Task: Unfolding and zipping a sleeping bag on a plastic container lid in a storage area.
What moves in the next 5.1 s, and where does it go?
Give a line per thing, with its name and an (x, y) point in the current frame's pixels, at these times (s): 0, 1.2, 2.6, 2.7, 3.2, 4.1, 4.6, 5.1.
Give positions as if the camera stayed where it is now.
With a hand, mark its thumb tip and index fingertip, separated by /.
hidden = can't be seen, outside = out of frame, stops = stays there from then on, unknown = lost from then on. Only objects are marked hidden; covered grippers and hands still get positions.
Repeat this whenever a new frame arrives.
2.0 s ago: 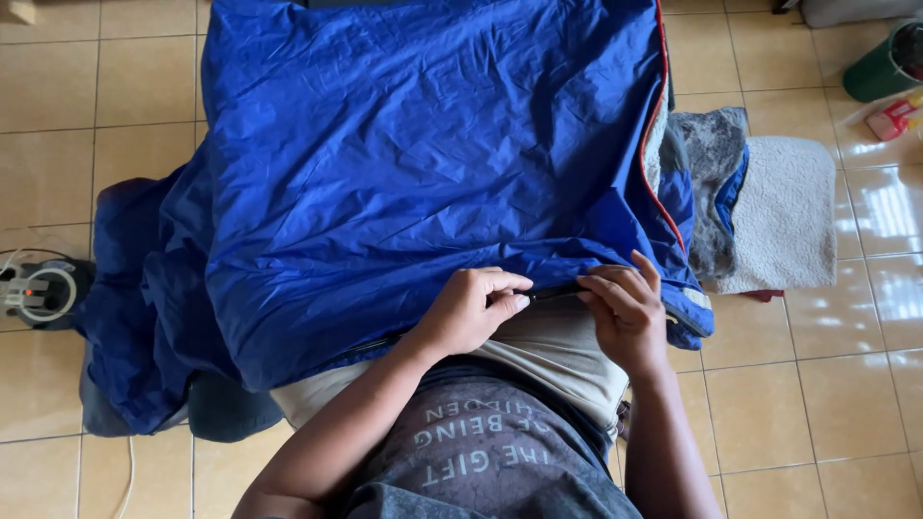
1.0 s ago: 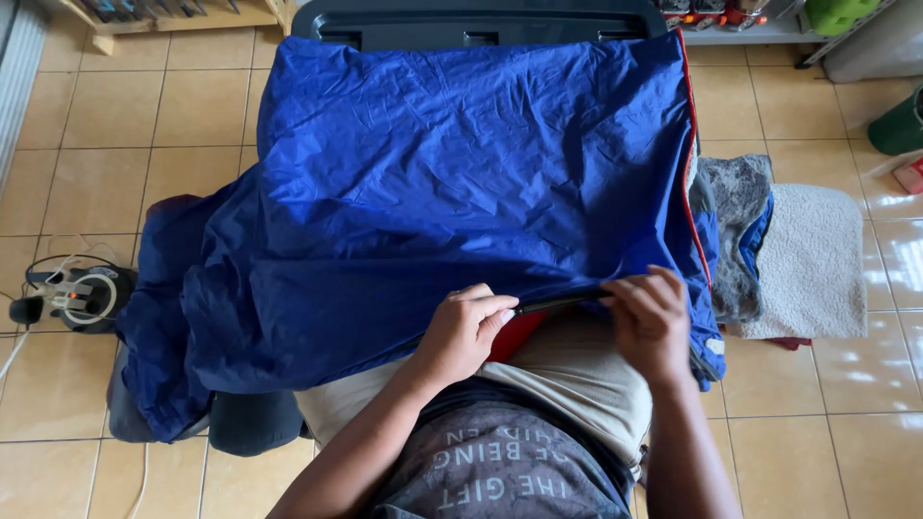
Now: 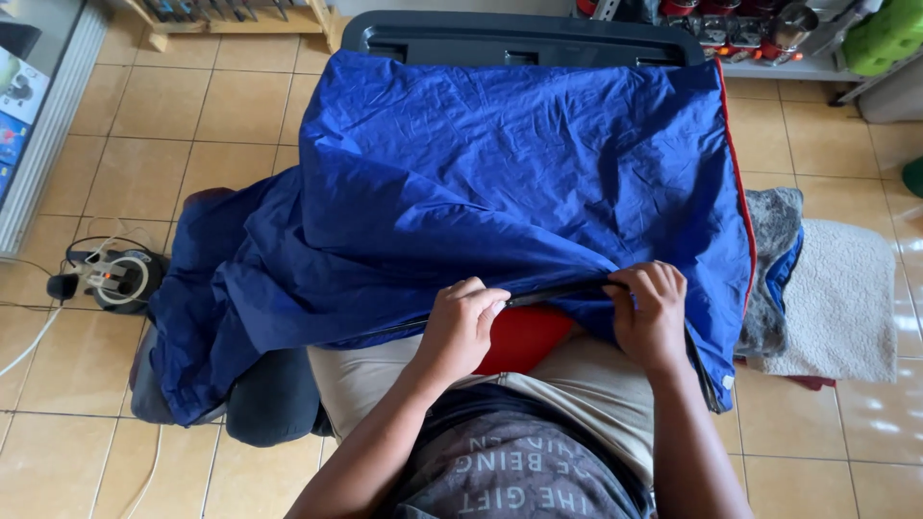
left hand: (498, 302)/(509, 299) (469, 297)/(480, 292) (466, 295)/(478, 288) (460, 295)/(473, 287) (466, 296)/(475, 296) (462, 299)/(474, 295) (473, 299)/(488, 293) (464, 306)/(478, 303)
right hand: (604, 287)/(610, 281) (484, 309)/(486, 282) (529, 284)/(534, 277) (559, 268)/(565, 261) (484, 316)/(477, 284) (557, 281)/(549, 251) (523, 282)/(527, 272) (545, 285)/(537, 242)

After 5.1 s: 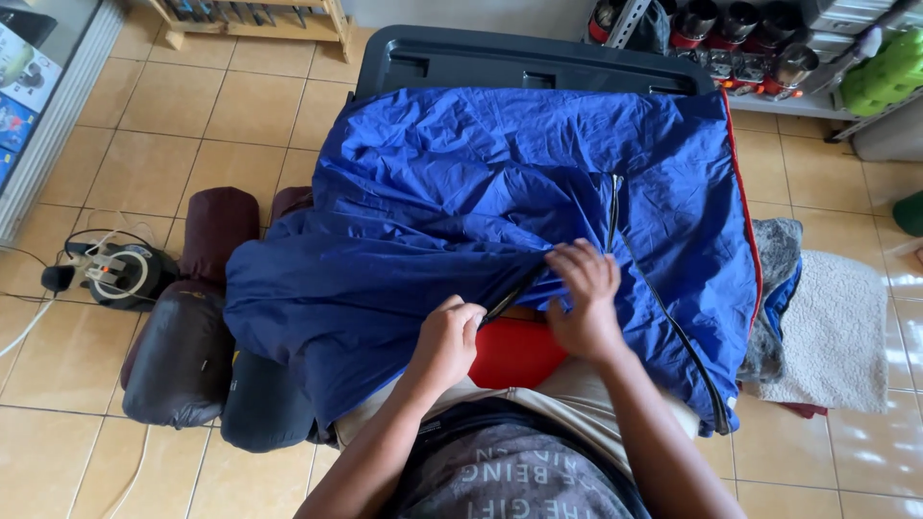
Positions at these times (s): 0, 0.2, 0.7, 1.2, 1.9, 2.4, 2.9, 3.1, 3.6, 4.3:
left hand: (474, 317)/(487, 314) (479, 317)/(490, 315) (484, 310)/(496, 303) (490, 313)/(499, 310) (489, 312)/(485, 316) (495, 331)/(485, 335) (501, 326)/(491, 334) (498, 330)/(489, 340) (501, 327)/(494, 335) (490, 316)/(486, 321)
right hand: (554, 300)/(549, 257) (494, 326)/(492, 313) (574, 260)/(579, 252) (503, 319)/(502, 310) (517, 309)/(509, 275) (543, 269)/(553, 264) (508, 318)/(502, 311) (520, 287)/(516, 281) (523, 299)/(518, 263) (584, 276)/(579, 264)

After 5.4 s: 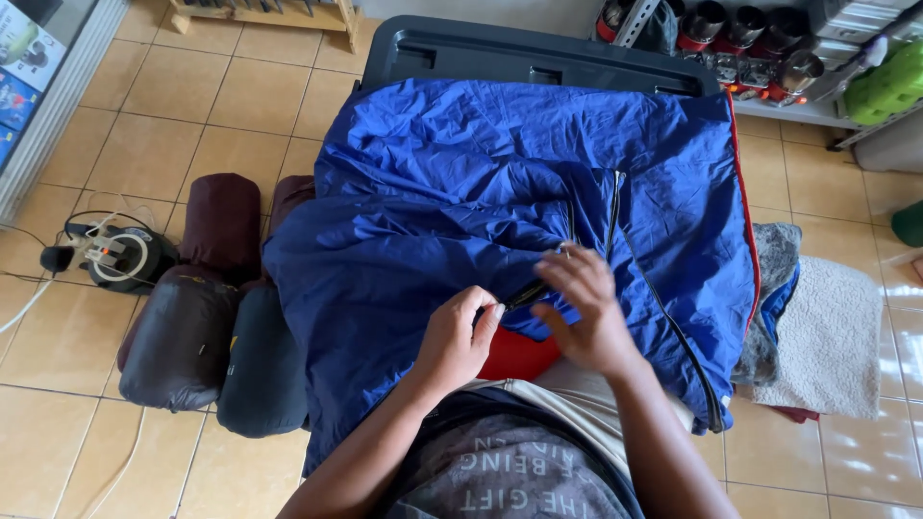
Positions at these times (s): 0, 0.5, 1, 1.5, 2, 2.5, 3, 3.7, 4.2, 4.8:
blue sleeping bag: (512, 228) (511, 228) (511, 228) (511, 233) (516, 234) (509, 233) (486, 221) (527, 230) (503, 262) (505, 255)
left hand: (501, 307)/(498, 313) (491, 302)/(484, 307) (493, 305)/(489, 311) (470, 328)/(461, 334) (407, 400)/(396, 407) (473, 336)/(497, 320) (64, 289)/(55, 248) (322, 290)/(324, 260) (262, 374)/(247, 339) (309, 377)/(283, 315)
right hand: (530, 301)/(536, 267) (571, 262)/(573, 254) (530, 295)/(522, 263) (537, 271)/(538, 264) (581, 254)/(579, 243) (513, 348)/(504, 329) (653, 350)/(669, 338) (734, 392)/(735, 380) (676, 460)/(673, 440) (665, 448)/(669, 446)

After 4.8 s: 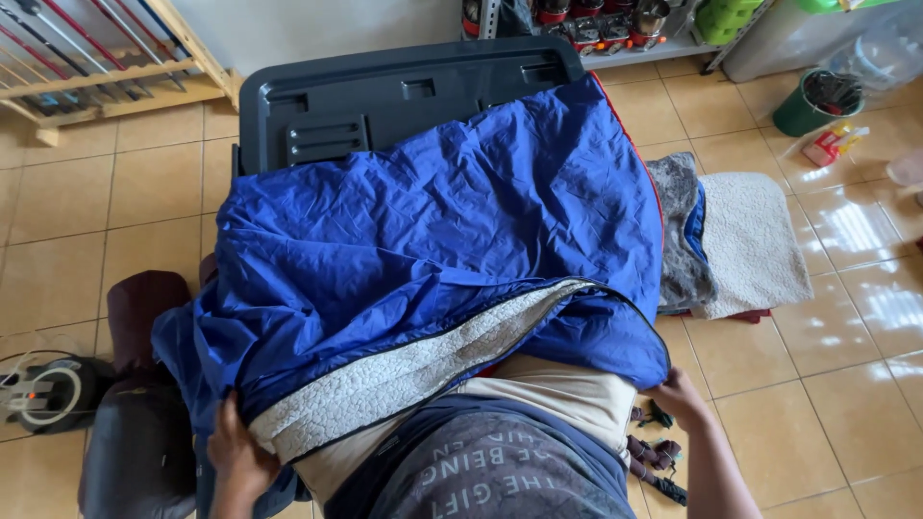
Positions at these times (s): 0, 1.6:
blue sleeping bag: (433, 259) (392, 158)
left hand: (278, 444)/(229, 391) outside
right hand: (637, 387)/(640, 384) (782, 13)/outside

